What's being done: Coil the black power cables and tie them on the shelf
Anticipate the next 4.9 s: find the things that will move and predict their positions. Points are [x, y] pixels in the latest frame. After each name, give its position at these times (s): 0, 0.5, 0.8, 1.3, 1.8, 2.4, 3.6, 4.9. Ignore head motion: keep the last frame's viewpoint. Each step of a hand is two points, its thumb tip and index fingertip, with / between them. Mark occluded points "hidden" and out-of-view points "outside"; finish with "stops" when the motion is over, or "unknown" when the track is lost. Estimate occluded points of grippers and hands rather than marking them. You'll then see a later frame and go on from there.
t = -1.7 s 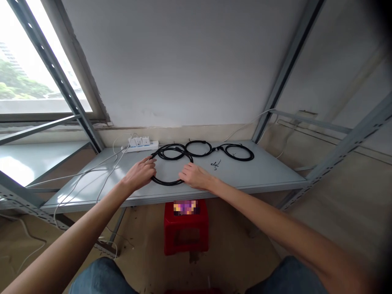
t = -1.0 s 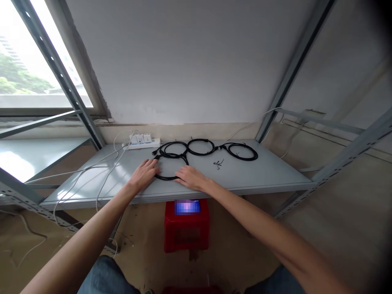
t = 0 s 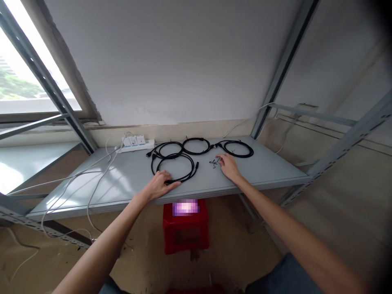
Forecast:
coiled black power cable: [175, 168] [175, 167] [172, 156] [181, 167] [182, 168] [179, 167] [178, 165] [175, 165]
black twist tie: [215, 161] [215, 162] [217, 161] [221, 152] [209, 160] [190, 161] [181, 172] [180, 181]
left hand: [180, 182]/[168, 187] [180, 181]/[168, 186] [174, 167]/[159, 175] [183, 182]/[170, 183] [184, 182]/[182, 185] [184, 179]/[179, 183] [179, 179]/[182, 179] [182, 179]/[182, 176]
right hand: [221, 161]/[216, 158] [221, 161]/[219, 161] [222, 161]/[219, 162] [226, 158]/[225, 158] [211, 159]/[206, 159] [196, 155]/[192, 156] [185, 167]/[183, 172] [175, 174]/[178, 172]

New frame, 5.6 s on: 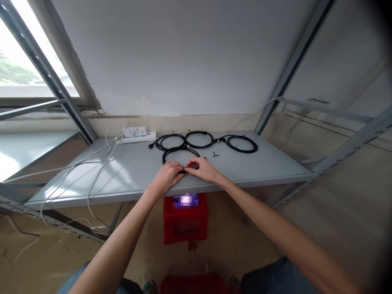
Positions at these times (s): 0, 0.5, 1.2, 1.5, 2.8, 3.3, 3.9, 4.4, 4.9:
coiled black power cable: [181, 160] [174, 159] [172, 159] stops
right hand: [184, 171]/[186, 170] [184, 168]/[182, 172] [192, 173]/[187, 172] [188, 175]/[187, 175] [187, 170]/[186, 173] [186, 170]/[186, 172] [188, 168]/[186, 168] [184, 167]/[184, 170] [193, 169]/[188, 171]

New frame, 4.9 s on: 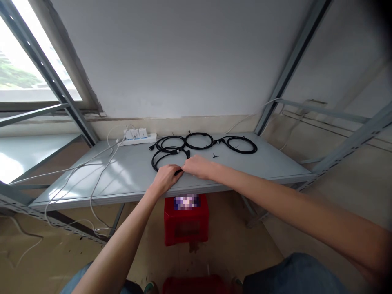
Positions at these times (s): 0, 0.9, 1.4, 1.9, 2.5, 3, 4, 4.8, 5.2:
right hand: [192, 170]/[188, 172] [181, 173]/[185, 175] [184, 168]/[185, 172] [186, 171]/[186, 173] stops

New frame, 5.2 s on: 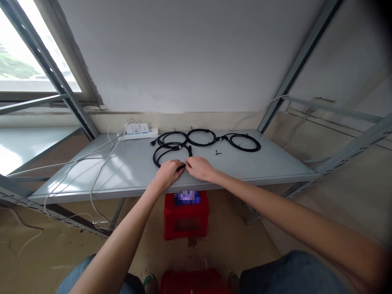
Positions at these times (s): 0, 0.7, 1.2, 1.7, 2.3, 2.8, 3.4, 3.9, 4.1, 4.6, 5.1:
coiled black power cable: [172, 158] [173, 157] [175, 157] [167, 162] [161, 160] [159, 162] [177, 161] [171, 163] [174, 162] [170, 154] [175, 151]
left hand: [183, 168]/[183, 170] [185, 167]/[182, 170] [184, 170]/[177, 176] [156, 173]/[157, 174] [181, 167]/[172, 171] [171, 173]/[168, 173] [173, 177]/[168, 180] [192, 171]/[189, 169] [182, 178]/[186, 174] [176, 168]/[180, 165] [184, 162]/[185, 160]
right hand: [188, 164]/[188, 168] [204, 157]/[205, 162] [199, 162]/[200, 167] [196, 166]/[198, 162] [200, 164]/[198, 161] [200, 163]/[198, 162] [204, 162]/[198, 153] [207, 169]/[200, 159] [208, 168]/[203, 158] [221, 157]/[218, 150] [218, 154]/[219, 153]

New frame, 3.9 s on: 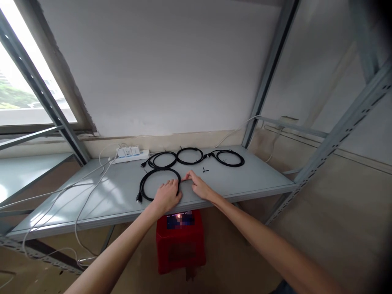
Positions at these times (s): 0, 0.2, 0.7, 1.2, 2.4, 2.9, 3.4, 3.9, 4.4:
coiled black power cable: [160, 185] [163, 184] [158, 176] [164, 172] stops
left hand: [180, 191]/[178, 189] [170, 199]/[174, 194] [165, 189]/[168, 186] [172, 183]/[174, 180] [172, 183]/[174, 182] [172, 184]/[174, 182] [172, 184]/[174, 182] [172, 183]/[174, 183] [176, 183]/[177, 184]
right hand: [194, 188]/[186, 179] [195, 186]/[189, 177] [207, 175]/[203, 169] [206, 172]/[206, 170] [206, 172]/[205, 173] [207, 170]/[205, 172] [207, 172]/[206, 172] [210, 168]/[210, 170] [199, 167]/[198, 170]

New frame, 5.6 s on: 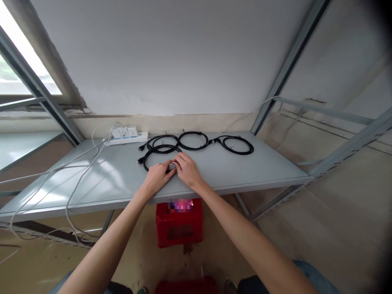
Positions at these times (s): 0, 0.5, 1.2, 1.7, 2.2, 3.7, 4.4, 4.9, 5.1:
left hand: [174, 167]/[172, 169] [174, 165]/[173, 167] [171, 165]/[173, 159] [170, 165]/[172, 163] [169, 162]/[169, 164] [171, 166]/[175, 161] [171, 164]/[173, 169] stops

